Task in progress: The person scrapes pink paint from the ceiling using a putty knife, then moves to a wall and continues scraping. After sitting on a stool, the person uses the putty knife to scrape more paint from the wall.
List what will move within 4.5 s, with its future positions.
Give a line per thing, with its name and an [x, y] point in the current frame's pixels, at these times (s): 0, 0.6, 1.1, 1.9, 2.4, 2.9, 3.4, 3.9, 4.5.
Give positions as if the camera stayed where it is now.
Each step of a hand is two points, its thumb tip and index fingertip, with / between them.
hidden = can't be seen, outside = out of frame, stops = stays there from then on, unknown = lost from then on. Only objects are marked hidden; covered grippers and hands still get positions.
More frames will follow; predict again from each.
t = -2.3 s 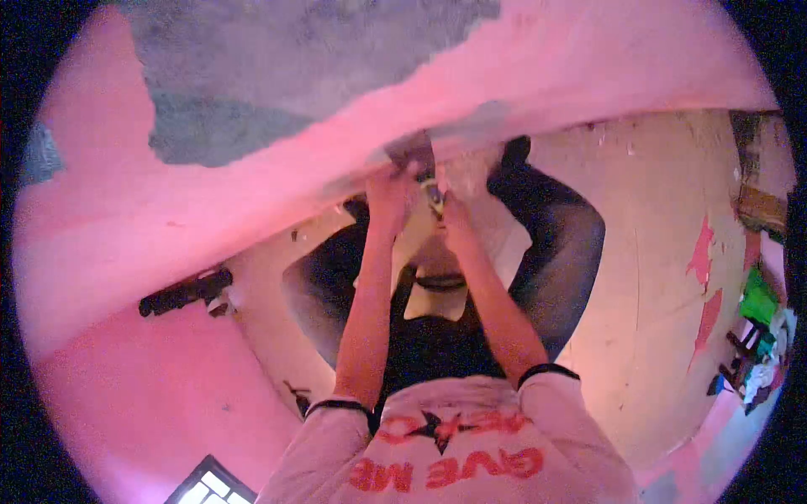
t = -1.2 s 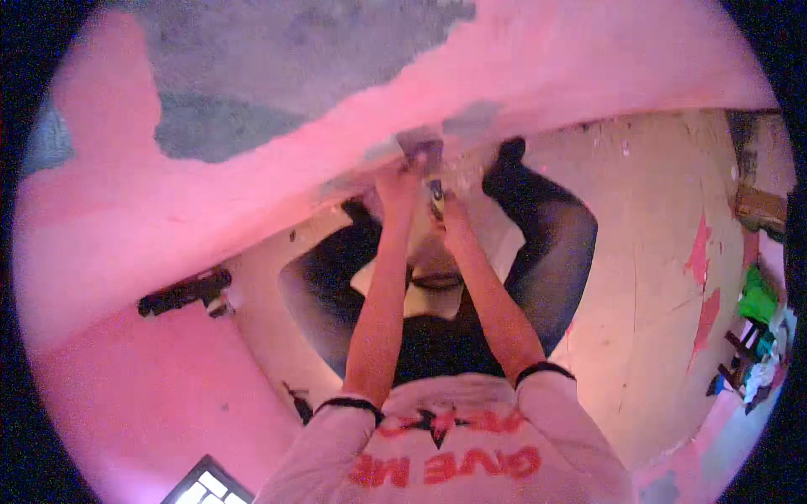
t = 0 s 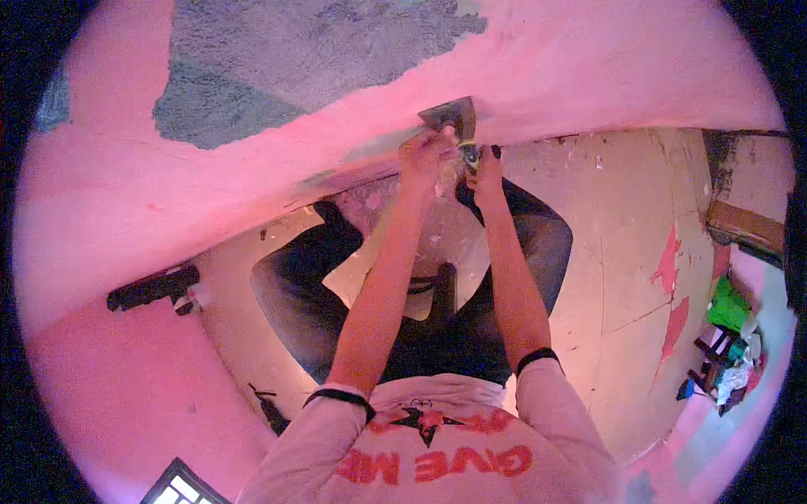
putty knife with yellow and black handle: [463, 137] [458, 162] [461, 139] [464, 151] [475, 161] [471, 156] [471, 160] [476, 163] [474, 169]
left hand: [443, 130]/[449, 148] [450, 148]/[445, 163] [446, 132]/[444, 144] [456, 143]/[450, 157] [466, 149]/[458, 162] [466, 147]/[458, 155] [469, 157]/[457, 160] [469, 153]/[459, 159] [468, 162]/[458, 163]
right hand: [483, 146]/[471, 159] [477, 171]/[462, 182] [480, 144]/[462, 153] [482, 165]/[465, 174] [483, 177]/[470, 183] [485, 178]/[471, 185] [482, 188]/[467, 194] [481, 190]/[465, 195] [482, 194]/[464, 203]

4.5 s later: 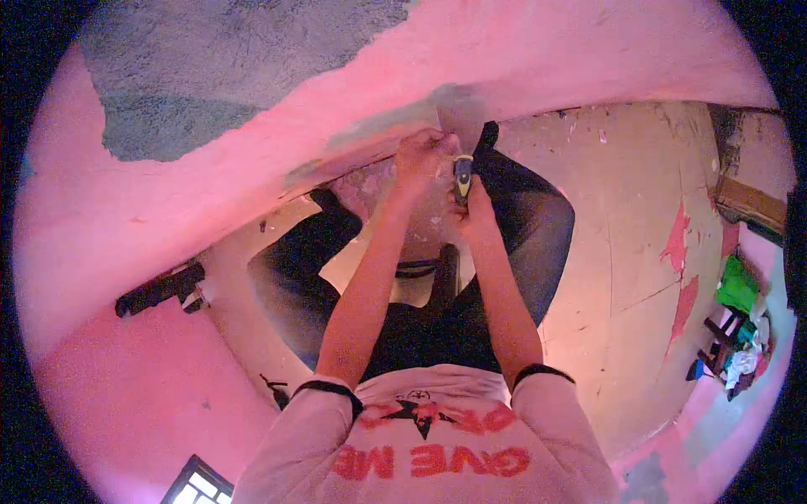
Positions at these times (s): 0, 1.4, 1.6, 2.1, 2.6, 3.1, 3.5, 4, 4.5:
putty knife with yellow and black handle: [463, 147] [449, 134] [440, 130] [439, 139] [426, 145] [401, 155] [388, 161] [401, 164] [411, 161]
left hand: [454, 141]/[444, 143] [436, 127]/[433, 140] [427, 128]/[420, 142] [425, 135]/[413, 143] [413, 137]/[404, 149] [385, 149]/[379, 157] [372, 153]/[366, 160] [389, 157]/[384, 169] [402, 160]/[402, 160]
right hand: [474, 174]/[454, 184] [465, 154]/[459, 160] [465, 139]/[452, 149] [456, 160]/[446, 166] [445, 167]/[437, 175] [421, 170]/[409, 184] [407, 182]/[394, 195] [400, 195]/[398, 202] [416, 178]/[410, 186]

